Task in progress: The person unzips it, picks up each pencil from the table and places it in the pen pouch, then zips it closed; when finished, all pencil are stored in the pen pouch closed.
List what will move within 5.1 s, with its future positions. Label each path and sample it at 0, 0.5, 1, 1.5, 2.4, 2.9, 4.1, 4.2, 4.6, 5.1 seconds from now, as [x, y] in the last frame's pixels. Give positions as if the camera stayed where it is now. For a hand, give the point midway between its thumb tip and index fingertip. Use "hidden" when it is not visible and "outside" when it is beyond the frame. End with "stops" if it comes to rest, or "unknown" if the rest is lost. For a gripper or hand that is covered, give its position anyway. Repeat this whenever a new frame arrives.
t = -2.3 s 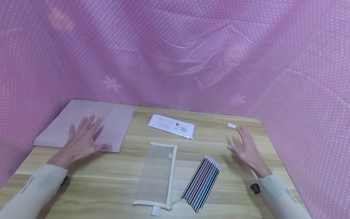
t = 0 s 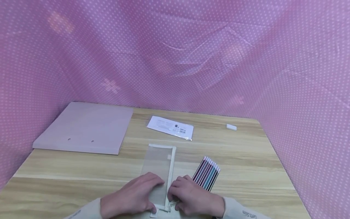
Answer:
translucent mesh zipper pouch: [156, 176] [157, 177] [160, 172] [163, 156] [167, 148] [168, 148] [170, 145] [170, 145] [170, 145] [172, 146]
left hand: [158, 196] [158, 202] [162, 203] [164, 172] [170, 150] [169, 150] [165, 148] stops
right hand: [172, 204] [169, 204] [164, 197] [169, 170] [174, 147] [174, 148] [183, 139] [184, 139] [186, 137] [193, 135]

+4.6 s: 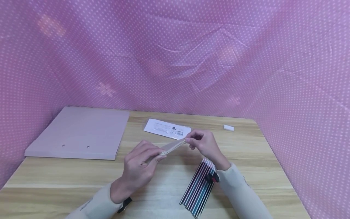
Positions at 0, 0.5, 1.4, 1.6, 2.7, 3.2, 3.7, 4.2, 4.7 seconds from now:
translucent mesh zipper pouch: [168, 148] [170, 149] [171, 151] [171, 156] [173, 152] [164, 183] [164, 185] [167, 182] [166, 177]
left hand: [162, 153] [162, 154] [162, 154] [163, 159] [173, 168] [176, 155] [167, 149] [163, 154] [158, 152]
right hand: [183, 139] [190, 137] [193, 138] [190, 140] [192, 134] [176, 149] [175, 149] [177, 153] [180, 149]

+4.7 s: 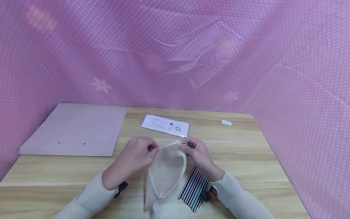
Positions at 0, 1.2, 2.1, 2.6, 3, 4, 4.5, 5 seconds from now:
translucent mesh zipper pouch: [164, 173] [152, 156] stops
black striped pencil: [189, 178] [189, 178] [189, 178] [189, 178] [194, 173] [196, 170] [204, 144] [194, 133]
left hand: [156, 149] [147, 142] [147, 146] [148, 148] [149, 148] [147, 147] [147, 145] [149, 145]
right hand: [177, 145] [188, 136] [189, 170] [190, 172] [191, 171] [190, 167] [196, 145] [188, 134]

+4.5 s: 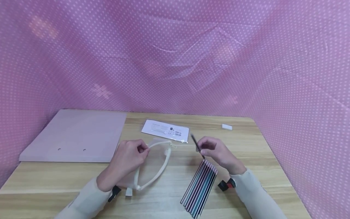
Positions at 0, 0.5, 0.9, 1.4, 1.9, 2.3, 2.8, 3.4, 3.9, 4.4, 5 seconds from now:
translucent mesh zipper pouch: [150, 164] [152, 164] [154, 163] [157, 162] [157, 163] [158, 162] [156, 163] stops
black striped pencil: [199, 148] [191, 139] [176, 146] [167, 156] [163, 155] hidden hidden hidden hidden hidden hidden
left hand: [146, 150] [149, 149] [151, 149] [153, 148] [154, 149] [153, 148] [153, 149] [152, 148] [152, 148] [153, 149] [153, 150]
right hand: [196, 150] [188, 139] [173, 148] [164, 159] [159, 163] [162, 157] [170, 150] [191, 141] [188, 160] [187, 182] [190, 180]

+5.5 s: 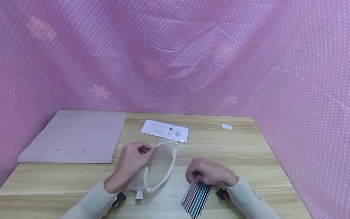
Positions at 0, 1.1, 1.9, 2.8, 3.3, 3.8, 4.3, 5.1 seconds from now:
red striped pencil: [192, 184] [193, 138] [187, 141] [162, 157] [158, 156] [153, 157] [150, 156] hidden
right hand: [190, 180] [192, 137] [188, 135] [161, 153] [156, 155] [154, 155] [154, 155] [174, 146]

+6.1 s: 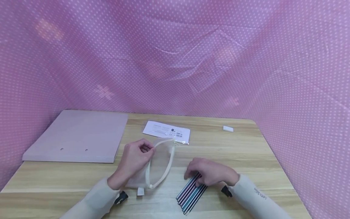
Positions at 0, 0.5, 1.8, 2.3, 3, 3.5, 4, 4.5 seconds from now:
teal striped pencil: [190, 181] [190, 180] [178, 148] [169, 148] [161, 151] [159, 152] hidden hidden
right hand: [189, 180] [191, 179] [176, 145] [171, 145] [158, 153] [156, 155] [158, 153] [174, 148]

